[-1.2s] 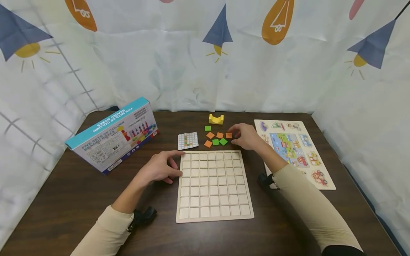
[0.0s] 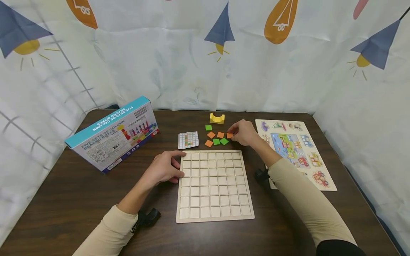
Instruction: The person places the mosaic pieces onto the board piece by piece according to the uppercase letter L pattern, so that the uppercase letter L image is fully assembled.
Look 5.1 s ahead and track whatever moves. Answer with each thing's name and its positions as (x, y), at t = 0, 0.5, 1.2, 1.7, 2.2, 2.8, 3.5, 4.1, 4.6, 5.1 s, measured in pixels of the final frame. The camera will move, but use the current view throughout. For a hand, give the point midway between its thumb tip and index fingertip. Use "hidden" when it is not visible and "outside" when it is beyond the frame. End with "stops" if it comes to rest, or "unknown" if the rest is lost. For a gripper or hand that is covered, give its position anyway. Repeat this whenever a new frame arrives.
orange square tile: (229, 136) (229, 136) (216, 149) (206, 161) (204, 163) stops
right hand: (224, 136) (223, 137) (210, 150) (200, 163) (197, 166) (197, 166) (210, 147) (218, 142) stops

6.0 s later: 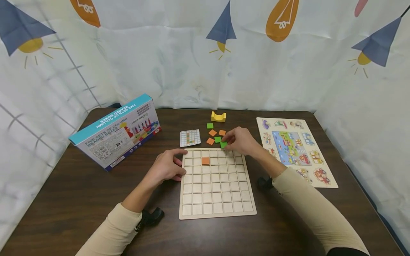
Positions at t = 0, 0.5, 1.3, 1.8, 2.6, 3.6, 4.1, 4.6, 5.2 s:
green square tile: (224, 145) (217, 153) (208, 166) (206, 169) stops
right hand: (217, 147) (211, 155) (202, 169) (200, 172) (200, 172) (212, 147) (216, 135) stops

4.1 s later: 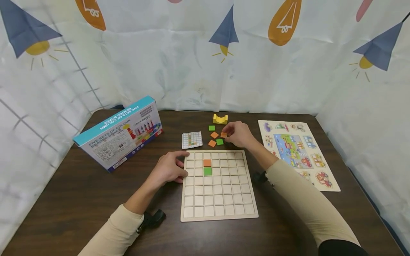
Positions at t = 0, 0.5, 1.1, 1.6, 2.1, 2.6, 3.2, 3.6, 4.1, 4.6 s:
orange square tile: (224, 134) (224, 135) (223, 135) (225, 136) (225, 137) (224, 143) (218, 156) (212, 165) (208, 176) (208, 179)
right hand: (218, 137) (218, 136) (217, 136) (219, 136) (219, 139) (218, 145) (212, 157) (206, 167) (203, 179) (202, 183)

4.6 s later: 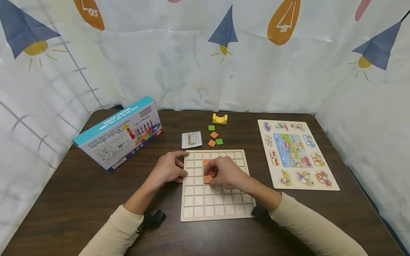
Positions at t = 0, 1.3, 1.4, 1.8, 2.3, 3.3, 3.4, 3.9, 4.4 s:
green square tile: (219, 142) (219, 142) (219, 142) (219, 142) (219, 142) (220, 142) (220, 142) (220, 146) (220, 154)
right hand: (202, 183) (208, 165) (210, 159) (215, 144) (214, 142) (215, 143) (215, 143) (215, 148) (215, 155)

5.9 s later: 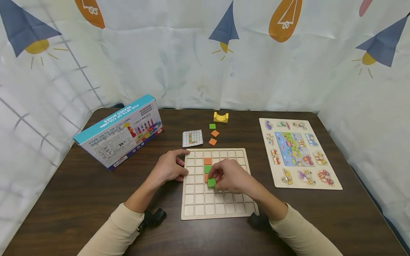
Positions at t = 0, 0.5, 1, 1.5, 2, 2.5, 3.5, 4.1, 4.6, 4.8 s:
right hand: (207, 186) (205, 191) (204, 192) (204, 186) (211, 165) (210, 146) (208, 143) (209, 142) (211, 145) (211, 147)

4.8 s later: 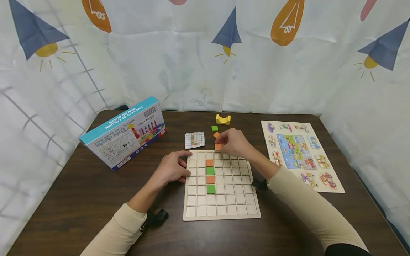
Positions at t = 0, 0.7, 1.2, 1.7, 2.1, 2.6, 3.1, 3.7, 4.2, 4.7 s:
orange square tile: (218, 146) (219, 156) (217, 169) (214, 183) (212, 190) (212, 197) stops
right hand: (213, 149) (213, 158) (211, 172) (208, 186) (208, 194) (207, 201) (206, 202) (208, 199) (210, 198) (213, 159)

